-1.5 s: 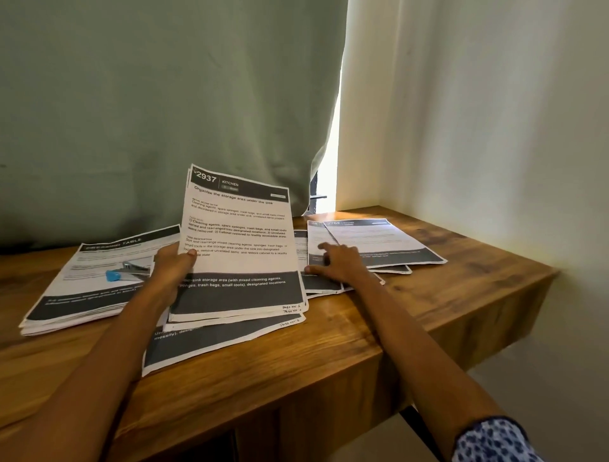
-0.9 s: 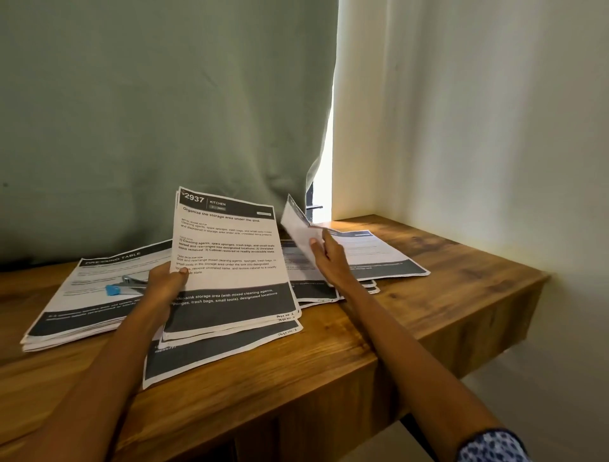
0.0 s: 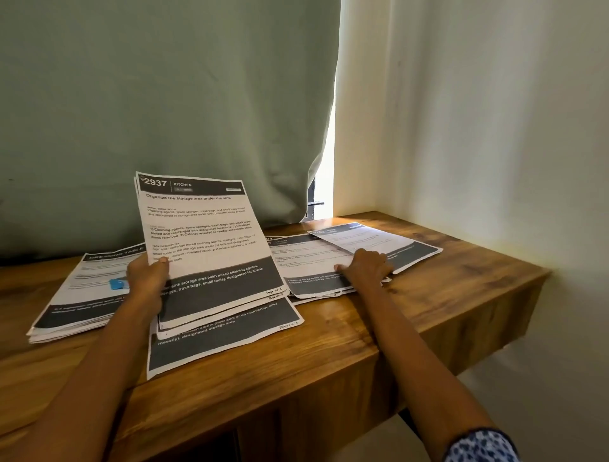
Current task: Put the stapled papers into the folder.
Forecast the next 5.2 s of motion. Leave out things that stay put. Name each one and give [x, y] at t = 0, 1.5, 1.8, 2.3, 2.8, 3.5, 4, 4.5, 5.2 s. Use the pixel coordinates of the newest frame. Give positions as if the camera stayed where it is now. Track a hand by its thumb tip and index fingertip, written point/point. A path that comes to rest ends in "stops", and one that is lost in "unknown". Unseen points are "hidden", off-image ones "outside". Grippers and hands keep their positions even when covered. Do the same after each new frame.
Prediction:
stack of printed sheets headed 2937: [205, 250] [224, 253] [228, 253] [225, 254] [230, 257] [227, 254] [222, 251] [224, 249] [226, 246]
printed sheet headed 3104: hidden [352, 280] [350, 280] [348, 258] [365, 277] [372, 170] [319, 288] [318, 301] [304, 218]
printed sheet headed 34: [309, 263] [319, 252] [309, 246] [309, 246] [309, 246] [309, 246] [309, 246] [309, 246] hidden
left hand: [165, 258]/[159, 251] [178, 259]/[177, 251] [183, 260]/[181, 251] [180, 262]/[179, 254] [186, 264]/[185, 257] [182, 259]/[181, 253] [178, 259]/[179, 250] [180, 261]/[179, 253] [179, 255]/[178, 247]
right hand: [336, 263]/[359, 259] [388, 252]/[391, 252] [355, 265]/[375, 259] [356, 257]/[359, 255] [370, 260]/[380, 262] [430, 159]/[430, 155] [350, 255]/[346, 250] [344, 236]/[345, 263] [336, 237]/[334, 233]

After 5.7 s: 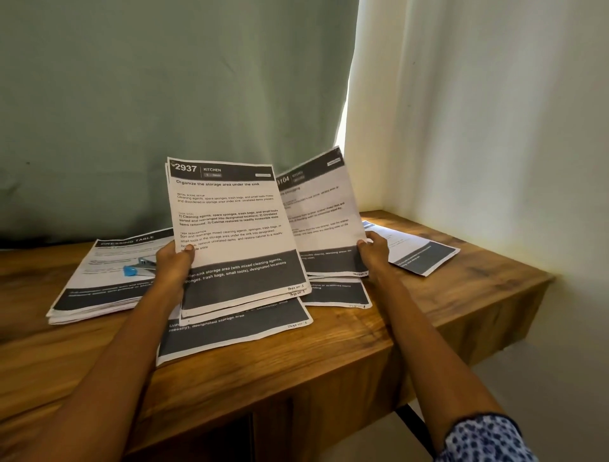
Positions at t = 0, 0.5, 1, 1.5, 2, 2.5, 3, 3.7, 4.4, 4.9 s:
stack of printed sheets headed 2937: [233, 236] [235, 232] [231, 238] [230, 243] [191, 230] [145, 216] [133, 204] [198, 242] [261, 261] [270, 230]
printed sheet headed 3104: [322, 217] [329, 251] [329, 251] [329, 251] [329, 251] [329, 251] [329, 251] [314, 250] [331, 251] [337, 226]
printed sheet headed 1623: [231, 326] [231, 326] [231, 326] [231, 326] [231, 326] [213, 306] [207, 281] [248, 301] stops
left hand: [190, 244]/[190, 236] [191, 240]/[190, 235] [185, 243]/[182, 241] [189, 245]/[184, 242] [158, 240]/[152, 235] [111, 234]/[107, 228] [106, 236]/[102, 228] [162, 251]/[160, 244] [219, 258]/[216, 255] [233, 239]/[232, 231]
right hand: [359, 236]/[360, 234] [306, 238]/[304, 240] [287, 242]/[287, 248] [294, 253]/[290, 251] [297, 249]/[301, 252] [268, 275]/[280, 250] [263, 239]/[281, 214] [347, 239]/[349, 225] [374, 249]/[379, 250] [356, 244]/[361, 236]

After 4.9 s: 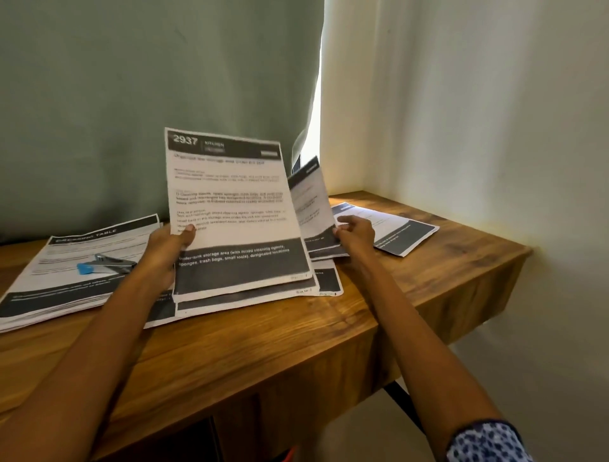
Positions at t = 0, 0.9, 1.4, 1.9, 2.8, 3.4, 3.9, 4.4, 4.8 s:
stack of printed sheets headed 2937: [236, 217] [213, 206] [212, 234] [230, 250] [244, 239] [303, 235] [298, 215] [244, 199] [174, 201]
printed sheet headed 2762: [390, 229] [390, 229] [390, 229] [390, 229] [384, 224] [393, 215] [400, 207] [375, 137] [313, 128]
printed sheet headed 3104: [310, 210] [305, 147] [294, 190] [309, 236] [321, 237] stops
left hand: [194, 229]/[195, 221] [174, 227]/[171, 217] [174, 242]/[170, 235] [189, 253]/[185, 246] [204, 248]/[202, 243] [273, 238]/[268, 232] [265, 220]/[261, 214] [203, 216]/[200, 206] [119, 223]/[123, 211]
right hand: [331, 228]/[337, 219] [338, 215]/[337, 207] [344, 227]/[343, 222] [344, 231]/[353, 228] [356, 242]/[368, 238] unknown

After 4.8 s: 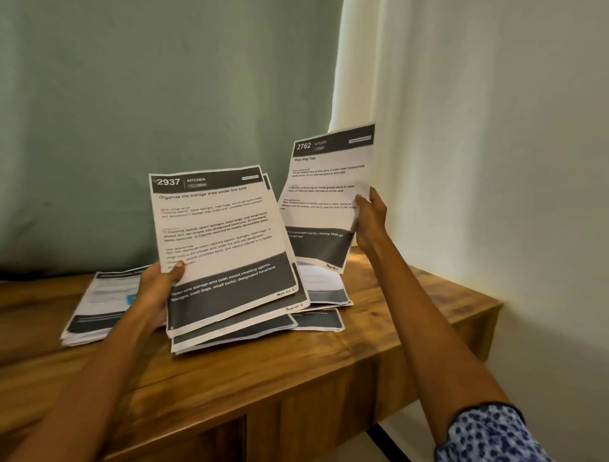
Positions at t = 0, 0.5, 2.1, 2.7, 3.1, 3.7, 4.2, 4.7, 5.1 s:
stack of printed sheets headed 2937: [221, 248] [192, 253] [216, 259] [236, 279] [238, 280] [239, 272] [236, 266] [237, 260] [241, 280]
printed sheet headed 2762: [324, 197] [271, 224] hidden hidden hidden hidden hidden hidden hidden
printed sheet headed 3104: [322, 284] [322, 284] [322, 284] [309, 282] [316, 270] [315, 241] [301, 235] [289, 238] hidden
left hand: [182, 262]/[183, 253] [149, 273]/[151, 262] [179, 256]/[178, 260] [205, 270]/[202, 274] [210, 273]/[206, 276] [208, 267]/[207, 271] [204, 266]/[203, 268] [205, 267]/[210, 264] [207, 275]/[208, 273]
right hand: [355, 197]/[355, 186] [291, 216]/[286, 206] [275, 255]/[275, 258] [323, 282]/[338, 280] [330, 275]/[328, 276] [337, 252]/[331, 253] [330, 251]/[322, 251] [302, 255]/[296, 257] [317, 257]/[311, 256]

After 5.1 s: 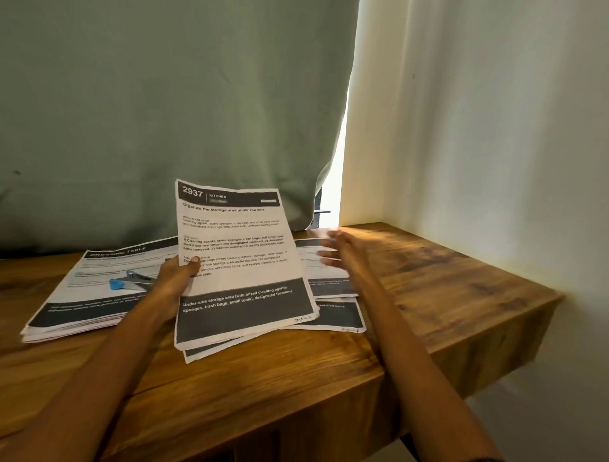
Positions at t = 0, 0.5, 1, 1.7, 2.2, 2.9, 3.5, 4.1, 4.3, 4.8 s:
stack of printed sheets headed 2937: [240, 264] [241, 262] [240, 262] [218, 243] [212, 235] [200, 227] [207, 242] [164, 224] [169, 227] [186, 235]
printed sheet headed 34: [324, 270] [324, 270] [337, 266] [333, 202] [318, 148] [266, 176] [207, 189] hidden hidden hidden
printed sheet headed 1623: [233, 341] [233, 341] [233, 341] [233, 341] [233, 341] [233, 341] [233, 341] [205, 328] [205, 325] [252, 262]
left hand: [198, 258]/[200, 256] [198, 257]/[201, 254] [199, 257]/[200, 254] [183, 250]/[185, 245] [179, 247]/[186, 237] [166, 245]/[169, 237] [171, 255]/[174, 249] [133, 248]/[133, 242] [136, 250]/[137, 243] [150, 254]/[151, 250]

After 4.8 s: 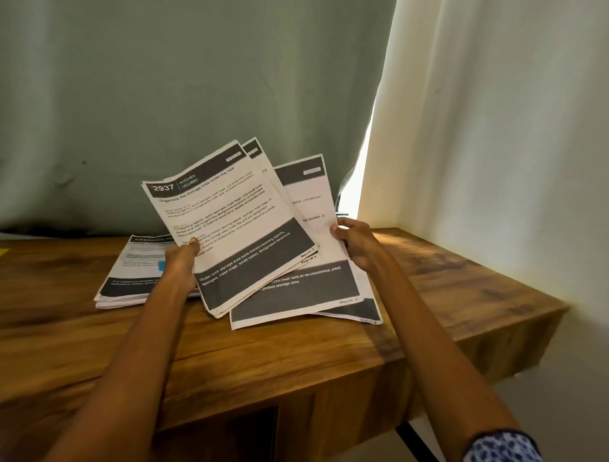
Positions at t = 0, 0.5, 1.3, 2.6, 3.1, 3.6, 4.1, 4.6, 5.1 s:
stack of printed sheets headed 2937: [229, 226] [266, 249] [249, 245] [268, 231] [248, 231] [244, 228] [235, 232] [167, 208] [209, 212]
printed sheet headed 1623: [304, 250] [290, 313] hidden hidden hidden hidden hidden hidden hidden
printed sheet with dark bands: [360, 300] [360, 300] [351, 284] hidden hidden hidden hidden hidden hidden
left hand: [199, 240]/[198, 237] [225, 245]/[227, 242] [218, 242]/[216, 236] [227, 230]/[219, 219] [188, 200]/[185, 195] [181, 193]/[178, 192] [187, 228]/[170, 217] [159, 230]/[157, 236] [95, 239]/[91, 213]
right hand: [328, 226]/[326, 224] [322, 227]/[317, 233] [352, 283]/[359, 278] [305, 237]/[314, 219] [287, 215]/[296, 202] [296, 199]/[303, 196] [281, 227]/[288, 215] [250, 231]/[264, 243] [287, 220]/[294, 208]

